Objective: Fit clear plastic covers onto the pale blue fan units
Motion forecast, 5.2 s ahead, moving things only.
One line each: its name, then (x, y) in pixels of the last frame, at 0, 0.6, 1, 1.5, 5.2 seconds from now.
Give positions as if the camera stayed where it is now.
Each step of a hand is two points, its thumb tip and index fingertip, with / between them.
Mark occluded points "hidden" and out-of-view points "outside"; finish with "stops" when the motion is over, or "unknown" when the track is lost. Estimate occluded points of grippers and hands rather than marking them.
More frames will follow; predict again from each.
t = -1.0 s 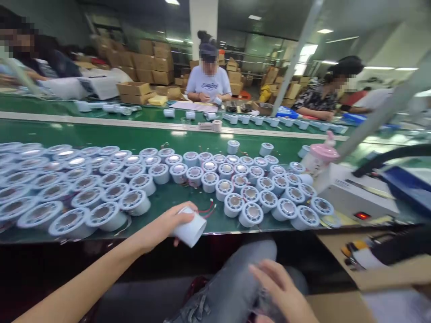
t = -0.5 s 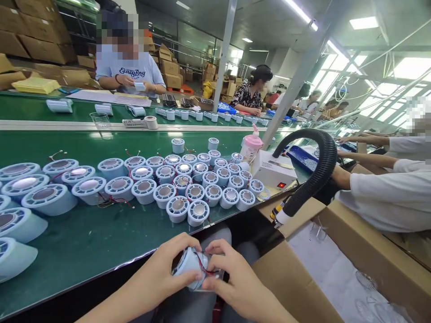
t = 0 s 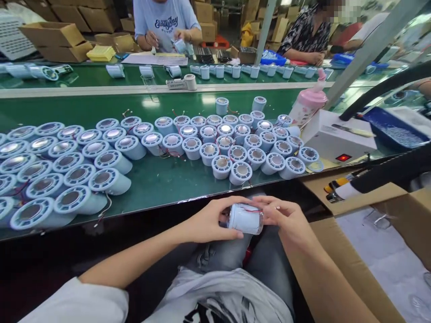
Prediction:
pale blue fan unit: (244, 219) (243, 224) (243, 226) (245, 228) hidden
clear plastic cover: (253, 221) (253, 225) (254, 227) (256, 230) hidden
pale blue fan unit: (110, 181) (110, 181) (110, 181) (110, 181) (185, 189)
left hand: (245, 239)/(252, 204) (241, 255)/(252, 203) (239, 255)/(251, 205) (240, 254)/(252, 208) (184, 189)/(185, 179)
right hand: (259, 214)/(257, 216) (255, 240)/(252, 217) (255, 231)/(253, 214) (259, 213)/(255, 221) (252, 250)/(238, 225)

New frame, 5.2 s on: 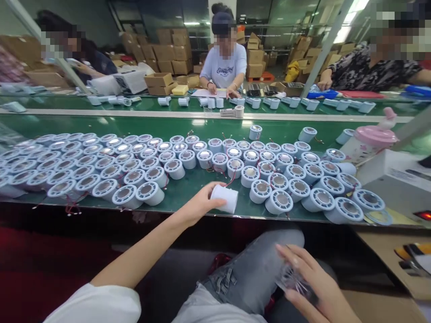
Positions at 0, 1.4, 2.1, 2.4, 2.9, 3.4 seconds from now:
pale blue fan unit: (224, 199) (286, 250) (291, 256) (292, 256) (294, 259) (294, 259)
clear plastic cover: (294, 280) (295, 259) (298, 264) (299, 265) (301, 267) (302, 268)
left hand: (229, 198)/(228, 190) (279, 279)/(293, 231) (276, 287)/(297, 238) (277, 287)/(298, 241) (277, 288)/(301, 243) (281, 289)/(300, 244)
right hand: (290, 285)/(280, 250) (295, 278)/(295, 249) (302, 268)/(297, 247) (305, 256)/(296, 251) (307, 243)/(291, 258) (301, 240)/(289, 277)

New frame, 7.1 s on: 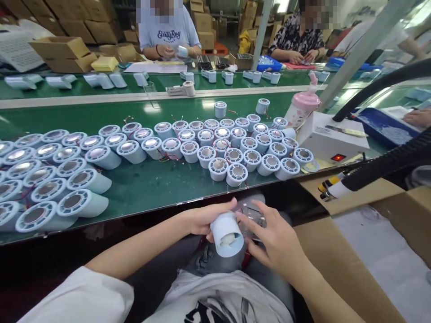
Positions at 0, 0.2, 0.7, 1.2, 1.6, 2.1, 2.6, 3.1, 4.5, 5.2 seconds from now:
pale blue fan unit: (227, 234) (228, 236) (235, 224) (245, 220) (257, 222) (257, 227) (256, 230) (255, 231) (326, 207) (283, 225)
clear plastic cover: (252, 222) (250, 216) (251, 230) (257, 223) (267, 226) (267, 231) (266, 234) (267, 236) (317, 220) (285, 235)
left hand: (239, 198)/(240, 230) (247, 206)/(239, 236) (245, 246)/(246, 213) (248, 242)/(252, 205) (254, 246)/(264, 205) (252, 253)/(267, 212) (250, 259)/(266, 214) (250, 261)/(265, 213) (304, 217)/(309, 194) (264, 252)/(278, 206)
right hand: (249, 233)/(235, 215) (251, 230)/(239, 214) (251, 226)/(252, 239) (259, 231)/(256, 220) (264, 243)/(266, 221) (266, 248)/(267, 219) (270, 236)/(266, 220) (273, 225)/(264, 225) (320, 211)/(312, 207) (279, 253)/(288, 230)

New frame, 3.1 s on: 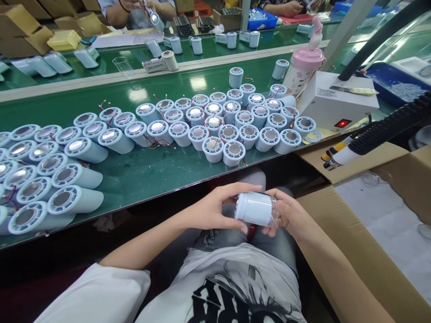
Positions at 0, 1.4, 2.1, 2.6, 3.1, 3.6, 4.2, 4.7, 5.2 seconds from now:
pale blue fan unit: (254, 209) (306, 179) (271, 203) (267, 216) (266, 222) (265, 228) (264, 227) (261, 227) (259, 227)
clear plastic cover: (267, 212) (318, 190) (285, 209) (282, 220) (280, 227) (281, 234) (280, 232) (277, 232) (273, 233)
left hand: (251, 237)/(264, 190) (305, 189)/(308, 165) (265, 228)/(277, 180) (260, 248)/(280, 195) (255, 252)/(281, 202) (253, 257)/(281, 209) (251, 259)/(277, 208) (255, 257)/(276, 218) (260, 244)/(266, 204)
right hand: (273, 201)/(264, 202) (321, 181)/(312, 178) (280, 226)/(288, 204) (279, 238)/(283, 208) (286, 226)/(280, 208) (290, 231)/(281, 218) (288, 216)/(275, 221) (278, 202)/(273, 252) (268, 247)/(268, 225)

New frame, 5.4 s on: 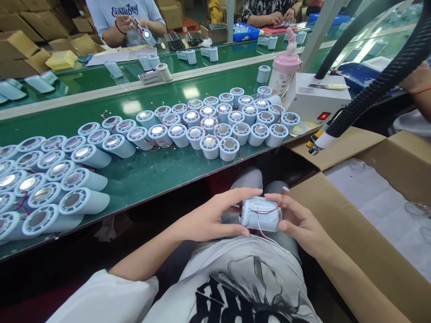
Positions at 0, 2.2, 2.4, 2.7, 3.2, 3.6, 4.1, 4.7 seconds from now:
pale blue fan unit: (139, 137) (129, 165) (149, 185) (214, 203) (237, 187) (243, 183) (246, 187) (247, 184)
clear plastic cover: hidden hidden hidden (234, 177) (251, 183) (251, 179) (254, 183) (264, 184)
left hand: (252, 237)/(264, 193) (140, 168)/(128, 159) (135, 169)/(147, 173) (219, 185)/(222, 192) (245, 200)/(245, 172) (245, 194)/(248, 167) (245, 202)/(250, 166) (247, 198)/(251, 168)

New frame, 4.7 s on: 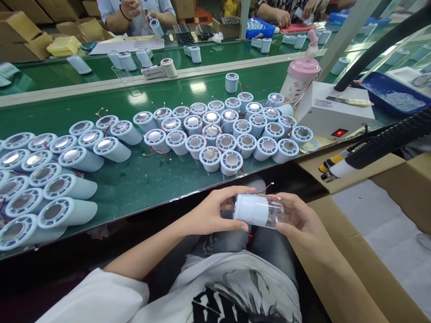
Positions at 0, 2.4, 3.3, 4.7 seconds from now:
pale blue fan unit: (251, 209) outside stops
clear plastic cover: (271, 214) (226, 227) (251, 217) (258, 225)
pale blue fan unit: (112, 149) (183, 213) (235, 213) (247, 222)
left hand: (250, 233)/(257, 193) (169, 196)/(182, 205) (242, 237)/(245, 201) (244, 253)/(253, 202)
right hand: (275, 222)/(271, 199) (236, 234)/(217, 218) (247, 210)/(255, 223) (261, 232)/(256, 211)

